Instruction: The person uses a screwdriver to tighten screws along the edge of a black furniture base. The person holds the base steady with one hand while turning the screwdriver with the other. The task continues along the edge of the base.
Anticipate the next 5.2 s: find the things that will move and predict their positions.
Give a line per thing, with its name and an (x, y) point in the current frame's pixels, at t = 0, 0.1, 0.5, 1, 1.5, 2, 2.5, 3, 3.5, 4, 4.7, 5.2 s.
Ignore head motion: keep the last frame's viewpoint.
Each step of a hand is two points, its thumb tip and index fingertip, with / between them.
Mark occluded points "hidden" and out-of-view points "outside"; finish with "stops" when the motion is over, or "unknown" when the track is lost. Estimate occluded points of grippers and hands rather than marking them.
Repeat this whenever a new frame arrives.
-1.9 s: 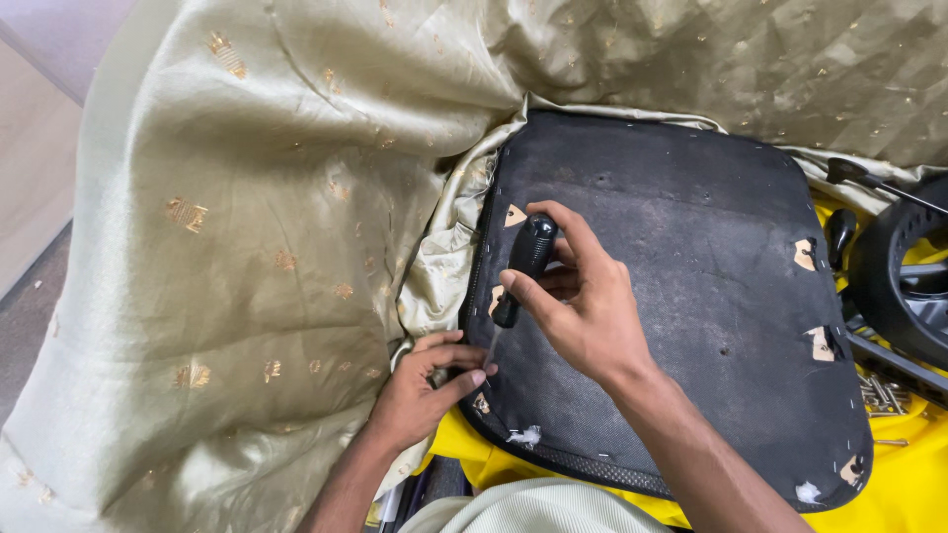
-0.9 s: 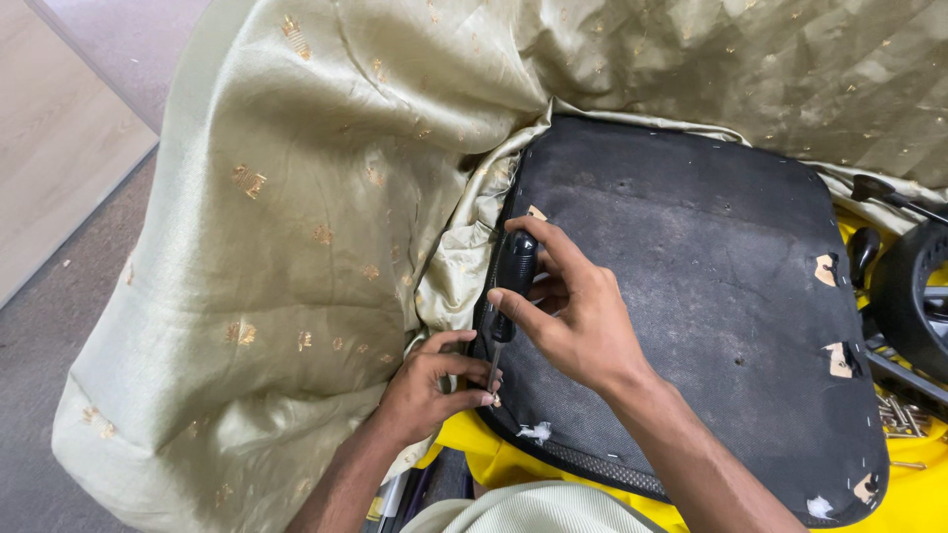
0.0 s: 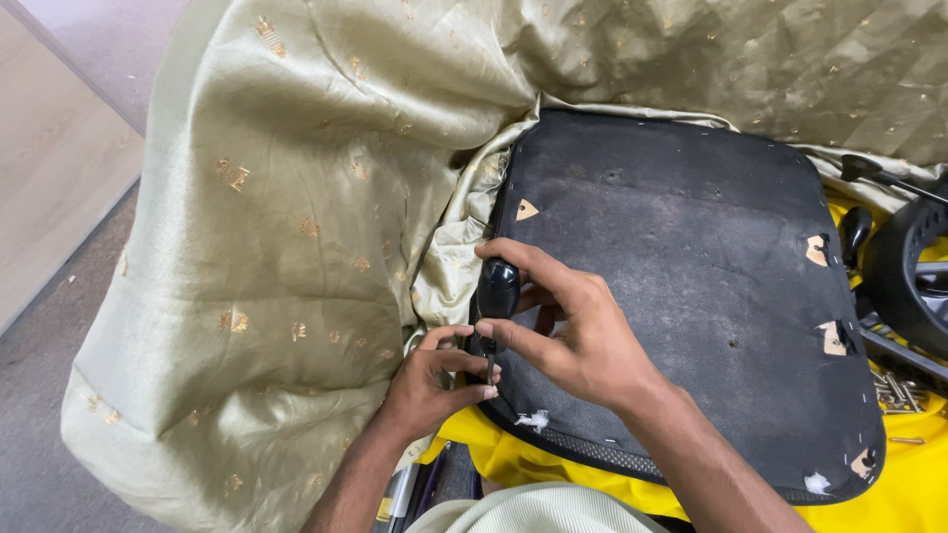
black-handled screwdriver: (496, 301) (494, 309) (497, 335) (505, 335) (479, 345) (491, 325) (506, 324) (484, 342) (495, 333) (492, 320) (492, 327) (477, 347)
left hand: (489, 397)/(491, 377) (488, 399)/(493, 378) (491, 398)/(494, 376) (492, 402)/(495, 381) (497, 396)/(487, 367) (497, 397)/(485, 383) (502, 396)/(490, 380) (499, 391)/(478, 381) (520, 371)/(482, 333) (507, 339)/(479, 300) (509, 372)/(459, 324) (491, 376)/(464, 374)
right hand: (489, 332)/(482, 253) (487, 344)/(478, 265) (499, 370)/(475, 293) (500, 364)/(480, 296) (475, 384)/(446, 311) (476, 349)/(467, 295) (490, 342)/(476, 296) (464, 366)/(459, 314) (483, 315)/(442, 273) (488, 288)/(442, 258) (459, 353)/(424, 289) (458, 374)/(435, 319)

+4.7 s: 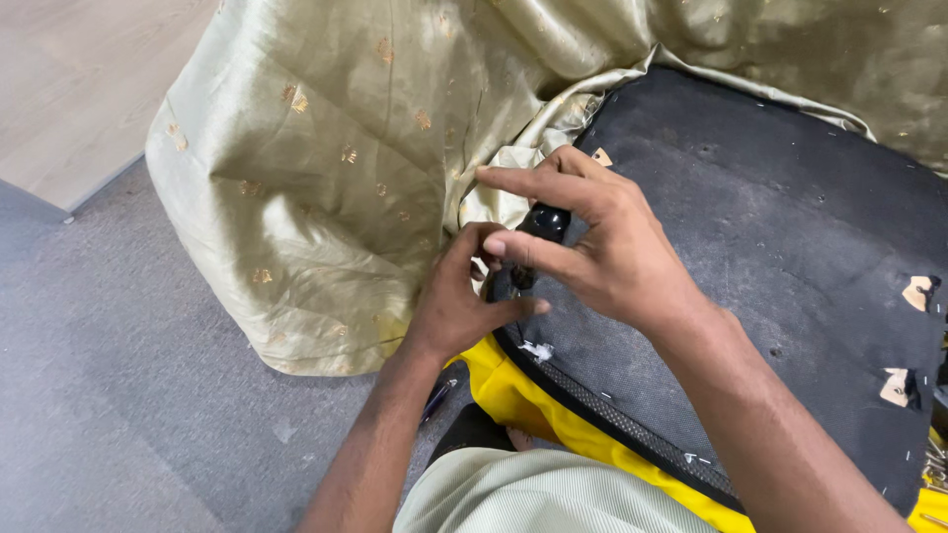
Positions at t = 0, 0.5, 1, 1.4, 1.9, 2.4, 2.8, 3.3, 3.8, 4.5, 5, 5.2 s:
black-handled screwdriver: (538, 237) (516, 243) (508, 227) (479, 246) (484, 249) (500, 225) (493, 217) (518, 216) (542, 212) (567, 229) (536, 280) (525, 287)
left hand: (539, 309)/(506, 246) (520, 317)/(495, 306) (522, 317)/(510, 304) (514, 312)/(506, 289) (509, 311)/(491, 305) (506, 305)/(488, 314) (510, 307)/(495, 289) (519, 313)/(492, 301) (519, 311)/(489, 306) (531, 318)/(507, 304) (521, 333)/(513, 321) (519, 339)/(507, 328)
right hand: (497, 250)/(485, 177) (489, 263)/(485, 200) (483, 246)/(487, 185) (466, 268)/(463, 207) (465, 264)/(451, 215) (486, 245)/(486, 181) (482, 240)/(485, 177) (503, 237)/(515, 160) (520, 219)/(535, 163) (556, 246)/(575, 176) (521, 294)/(533, 246) (518, 304)/(521, 248)

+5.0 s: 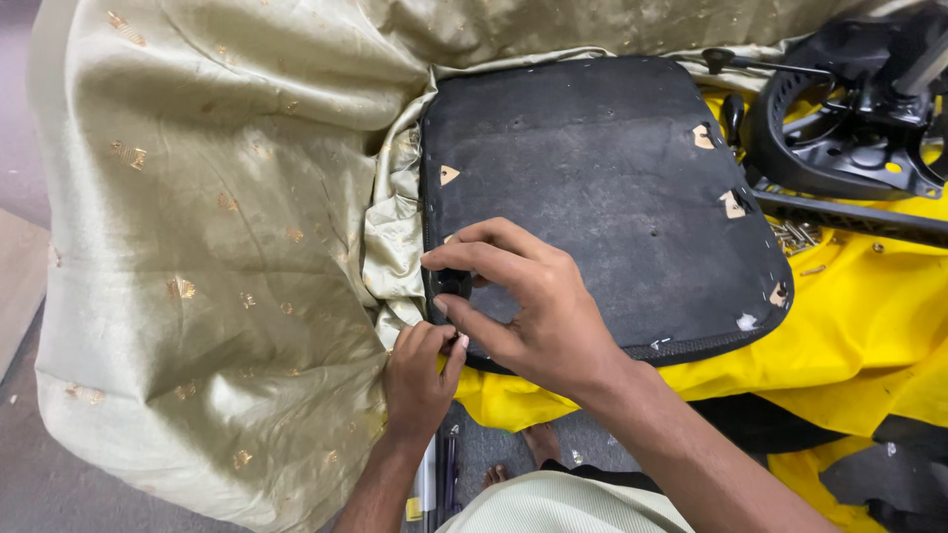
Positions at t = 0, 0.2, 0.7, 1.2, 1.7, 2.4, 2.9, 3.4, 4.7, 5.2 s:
black-handled screwdriver: (452, 286) (448, 295) (437, 311) (441, 311) (418, 302) (417, 309) (436, 298) (439, 291) (431, 279) (433, 276)
right hand: (448, 305)/(432, 262) (452, 313)/(425, 269) (438, 327)/(404, 288) (439, 336)/(410, 281) (414, 328)/(392, 278) (415, 324)/(394, 271) (427, 315)/(417, 259) (428, 300)/(427, 250) (416, 293)/(413, 223) (426, 282)/(418, 222)

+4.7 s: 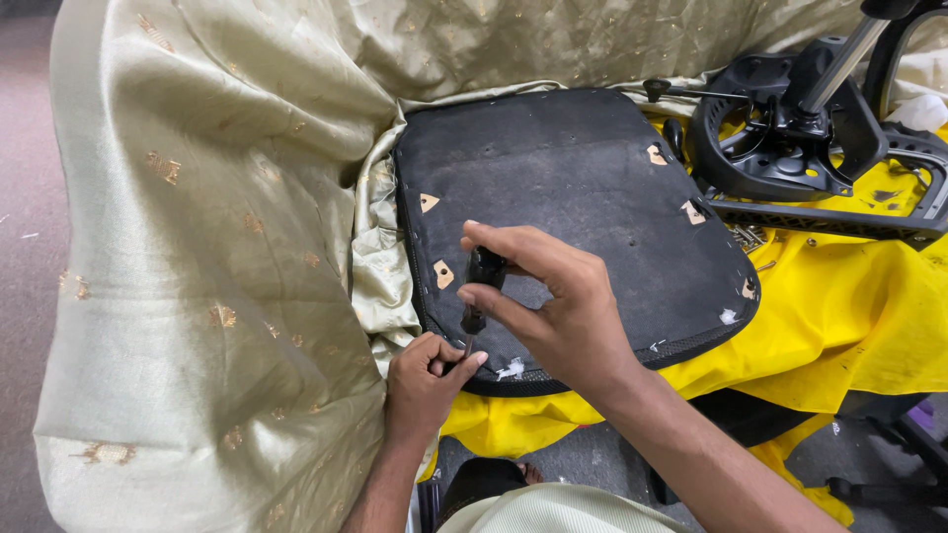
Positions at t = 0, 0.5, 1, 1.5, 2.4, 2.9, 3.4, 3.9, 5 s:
black-handled screwdriver: (481, 281) (481, 279) (494, 301) (473, 279) (487, 292) (487, 289) (482, 293) (486, 294) (464, 295)
left hand: (481, 358)/(454, 367) (475, 355)/(470, 347) (481, 355)/(451, 364) (477, 359)/(453, 364) (481, 364)/(461, 360) (482, 370)/(482, 353) (487, 352)/(457, 353) (474, 364)/(475, 346) (475, 365)/(465, 357)
right hand: (464, 297)/(465, 228) (472, 286)/(467, 228) (453, 288)/(445, 248) (450, 292)/(457, 203) (440, 297)/(448, 268) (459, 286)/(447, 256) (456, 299)/(440, 263) (455, 299)/(445, 268) (440, 301)/(417, 279)

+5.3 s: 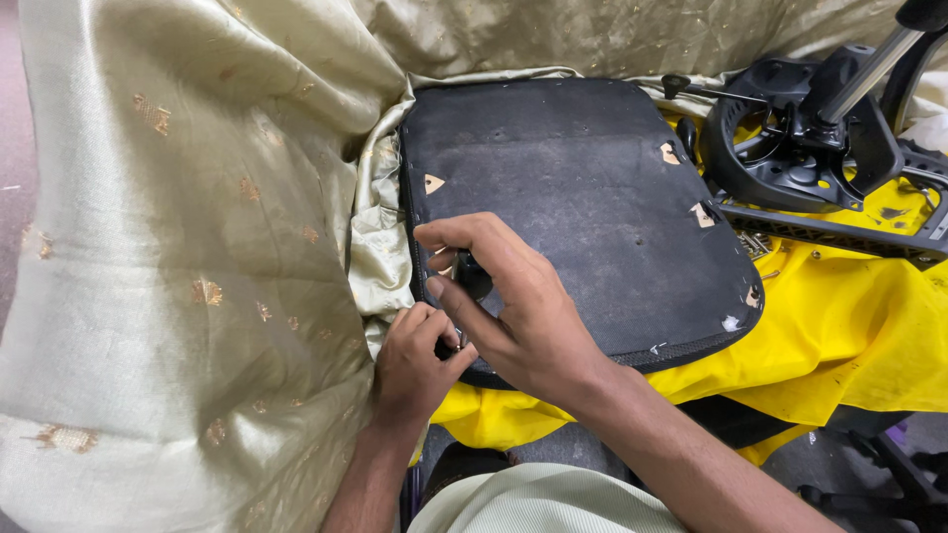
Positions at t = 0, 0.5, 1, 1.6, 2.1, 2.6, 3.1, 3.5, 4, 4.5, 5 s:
black-handled screwdriver: (471, 280) (464, 262) (459, 278) (454, 277) (480, 260) (471, 262) (472, 264) (452, 269) (449, 274) (452, 261) (446, 271)
right hand: (435, 287)/(424, 240) (437, 269)/(440, 201) (439, 289)/(427, 231) (425, 300)/(425, 222) (463, 257)/(464, 205) (452, 270)/(454, 206) (455, 270)/(458, 212) (433, 287)/(430, 220) (429, 287)/(417, 229) (439, 271)/(422, 203) (429, 281)/(408, 218)

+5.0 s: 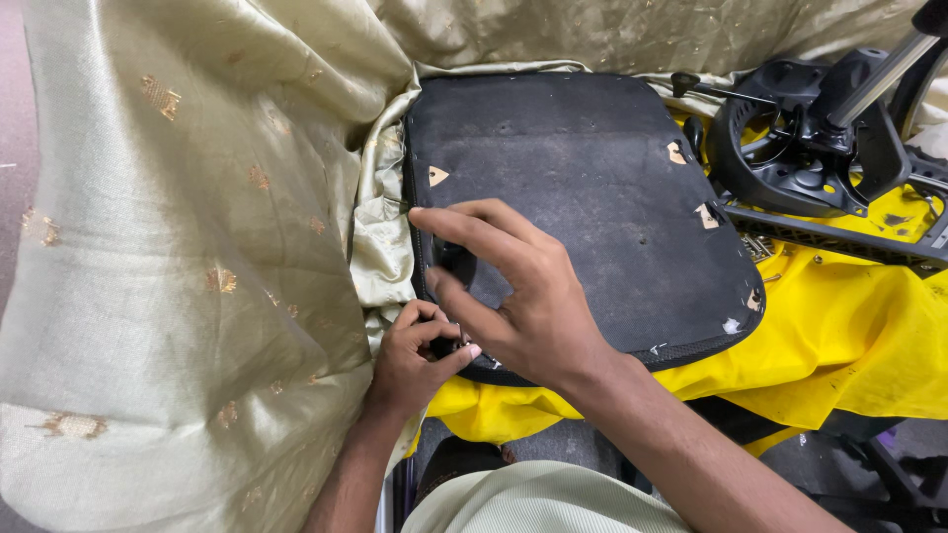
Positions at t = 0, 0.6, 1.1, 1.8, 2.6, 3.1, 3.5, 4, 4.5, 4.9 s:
black-handled screwdriver: (453, 269) (468, 257) (472, 260) (484, 254) (466, 264) (470, 279) (485, 285) (471, 274) (464, 275) (475, 279)
right hand: (435, 279)/(417, 214) (451, 266)/(439, 183) (462, 259)/(441, 196) (477, 260)/(477, 179) (461, 264)/(436, 201) (432, 276)/(424, 243) (444, 263)/(437, 248) (442, 272)/(436, 217) (444, 277)/(435, 237) (445, 264)/(443, 247)

